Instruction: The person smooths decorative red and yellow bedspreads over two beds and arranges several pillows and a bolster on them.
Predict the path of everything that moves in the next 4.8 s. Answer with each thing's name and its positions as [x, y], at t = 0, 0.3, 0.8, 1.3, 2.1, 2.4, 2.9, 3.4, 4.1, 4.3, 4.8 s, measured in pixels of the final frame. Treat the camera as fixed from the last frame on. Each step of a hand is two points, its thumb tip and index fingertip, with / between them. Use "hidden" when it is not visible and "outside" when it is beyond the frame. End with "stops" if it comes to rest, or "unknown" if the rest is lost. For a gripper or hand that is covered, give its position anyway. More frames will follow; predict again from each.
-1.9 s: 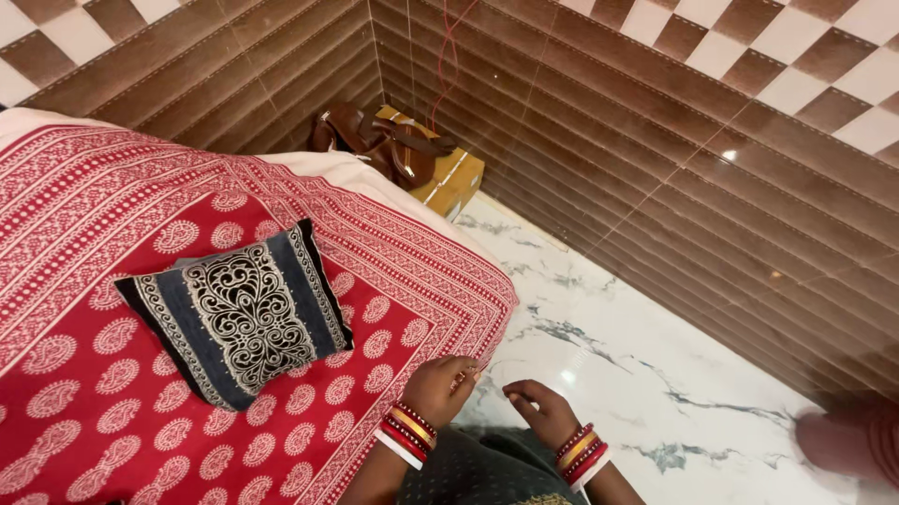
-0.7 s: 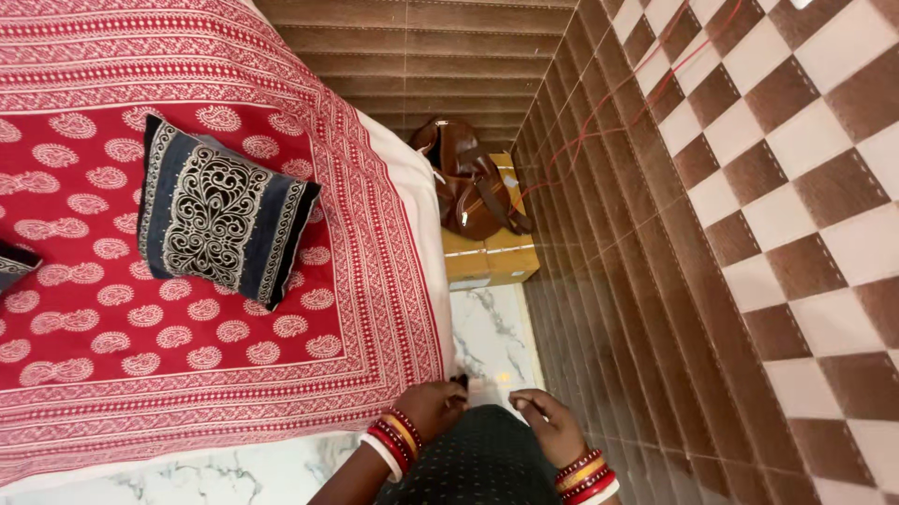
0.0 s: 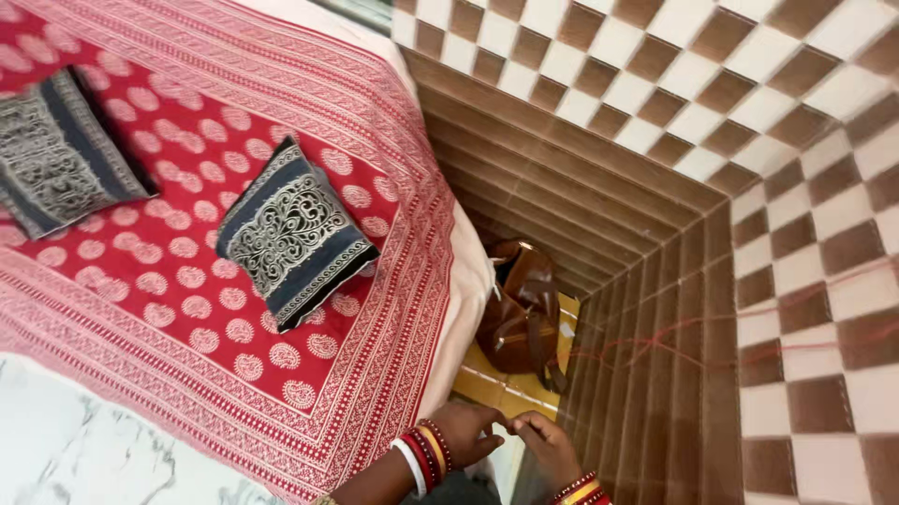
left hand: [500, 445]/[504, 431] [477, 410]/[472, 400] [481, 422]/[468, 419] [449, 415]/[434, 401] [332, 474]/[325, 463] [330, 467]/[325, 456] [381, 432]/[373, 428] [418, 420]/[407, 421] outside outside outside
right hand: [519, 424]/[512, 427] [495, 390]/[490, 397] [501, 373]/[499, 381] [472, 370]/[469, 381] [387, 419]/[383, 426] [388, 409]/[386, 418] [408, 383]/[407, 392] [417, 381]/[419, 390] [369, 496]/[374, 501] outside outside

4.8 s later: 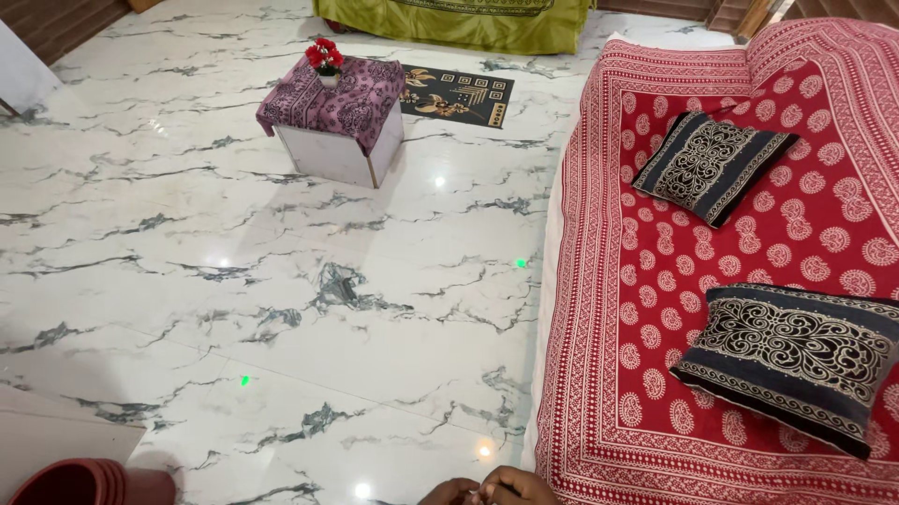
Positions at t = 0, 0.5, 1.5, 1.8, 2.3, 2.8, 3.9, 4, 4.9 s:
left hand: [478, 489]/[477, 475] [489, 457]/[489, 445] [555, 331]/[555, 321] [544, 294]/[541, 288] [490, 176]/[490, 171] [473, 167]/[471, 167] [519, 83]/[516, 89] [514, 74]/[511, 81] [488, 19]/[486, 24]
right hand: [491, 486]/[487, 495] [500, 456]/[496, 464] [570, 323]/[564, 330] [577, 279]/[567, 285] [521, 184]/[513, 191] [529, 163]/[521, 168] [540, 92]/[536, 99] [536, 83]/[531, 89] [513, 31]/[509, 39]

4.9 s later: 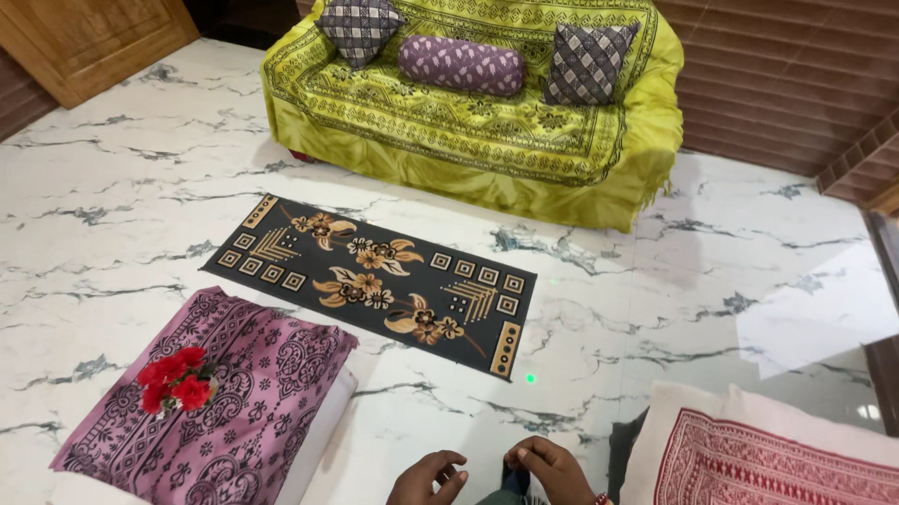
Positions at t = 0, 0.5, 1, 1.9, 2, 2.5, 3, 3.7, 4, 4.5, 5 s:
left hand: [464, 475]/[461, 464] [549, 336]/[542, 329] [531, 268]/[527, 266] [576, 174]/[573, 180] [586, 171]/[581, 176] [678, 149]/[671, 153] [700, 100]/[696, 104] [709, 72]/[705, 76] [749, 53]/[744, 56] [770, 70]/[758, 73] [763, 70]/[749, 75]
right hand: [524, 448]/[515, 456] [572, 328]/[564, 337] [567, 271]/[561, 280] [597, 192]/[590, 198] [615, 175]/[608, 182] [715, 172]/[705, 179] [727, 133]/[716, 140] [745, 87]/[737, 90] [779, 66]/[770, 71] [789, 74]/[782, 80] [792, 63]/[785, 70]

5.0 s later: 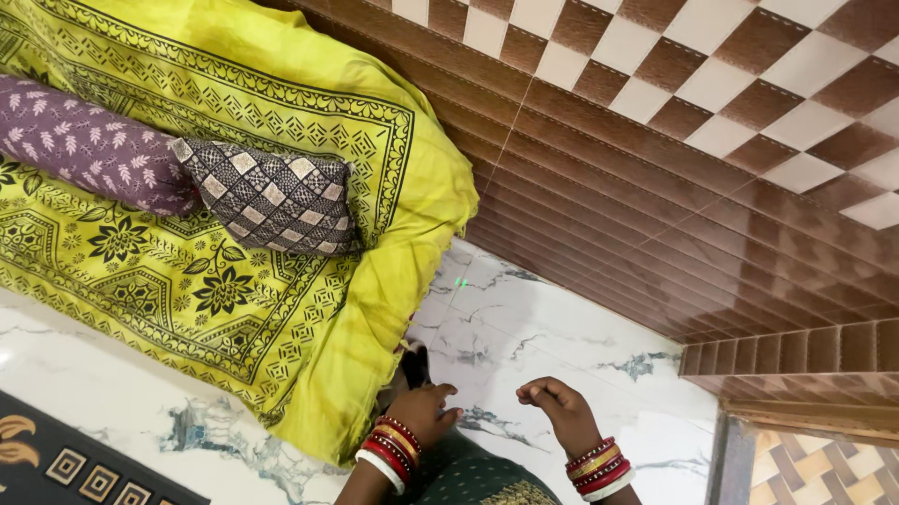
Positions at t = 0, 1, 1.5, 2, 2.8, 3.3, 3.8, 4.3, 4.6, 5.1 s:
left hand: [459, 412]/[452, 391] [363, 297]/[354, 298] [385, 332]/[376, 339] [393, 362]/[410, 369] [366, 419]/[385, 420] [379, 447]/[403, 446] [319, 486]/[325, 476] [391, 484]/[394, 501] [320, 423]/[307, 431] [353, 308]/[352, 320]
right hand: [535, 389]/[523, 394] [423, 264]/[423, 273] [389, 231]/[392, 236] [416, 270]/[418, 261] [463, 267]/[469, 265] [453, 239]/[457, 245] [485, 221]/[493, 229] [487, 219]/[496, 223] [429, 221]/[425, 218] [363, 298]/[368, 292]

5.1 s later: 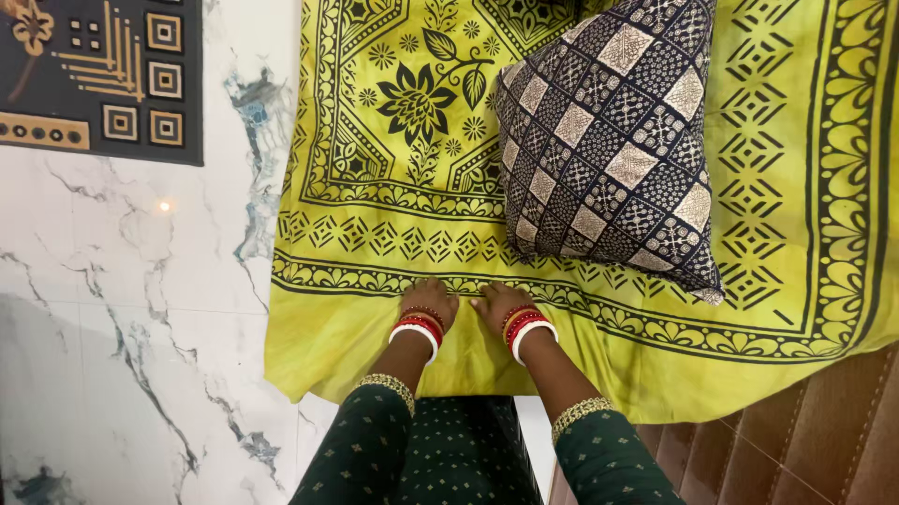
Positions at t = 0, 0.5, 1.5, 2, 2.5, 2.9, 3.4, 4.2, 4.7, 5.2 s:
left hand: [457, 294]/[442, 289] [456, 285]/[437, 286] [457, 276]/[442, 269] [376, 257]/[363, 253] [380, 274]/[360, 279] [382, 269]/[363, 262] [461, 279]/[436, 263] [461, 273]/[432, 276] stops
right hand: [475, 301]/[485, 292] [468, 284]/[482, 284] [466, 273]/[481, 286] [526, 278]/[529, 284] [516, 277]/[521, 273] [515, 275]/[528, 276] [459, 276]/[470, 277] [461, 272]/[474, 281] [459, 270]/[481, 290] [456, 269]/[475, 286]

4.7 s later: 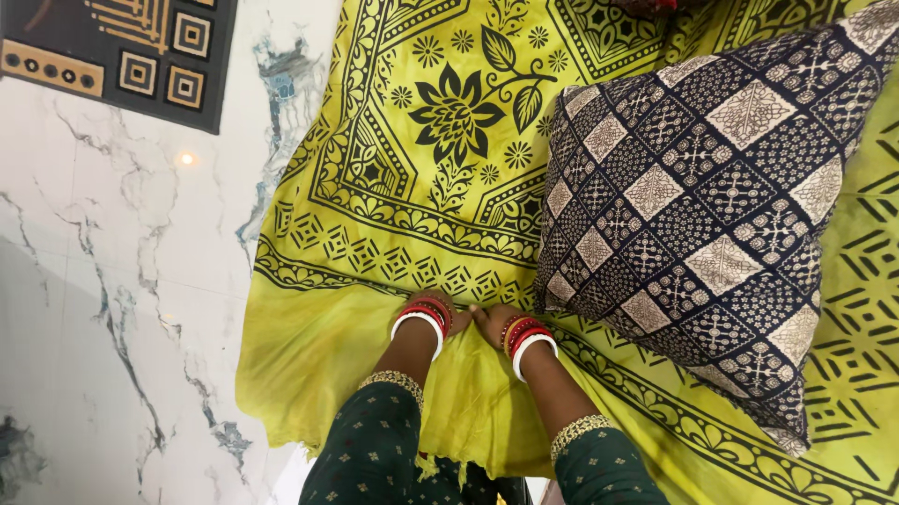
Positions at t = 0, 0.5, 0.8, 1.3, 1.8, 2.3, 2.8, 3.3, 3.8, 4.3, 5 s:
left hand: [471, 309]/[438, 309] [472, 307]/[438, 308] [459, 316]/[442, 304] [468, 313]/[446, 302] [469, 315]/[445, 308] [462, 309]/[455, 313] [348, 287]/[341, 271] [349, 275]/[343, 270] [349, 278]/[341, 275] [272, 243]/[274, 249] [274, 303]/[273, 315]
right hand: [472, 305]/[493, 328] [469, 304]/[486, 323] [488, 301]/[491, 307] [522, 317]/[534, 313] [522, 313]/[533, 308] [546, 306]/[557, 311] [371, 276]/[377, 275] [366, 262]/[388, 283] [361, 259]/[379, 280] [362, 273]/[380, 285] [356, 275]/[376, 291]

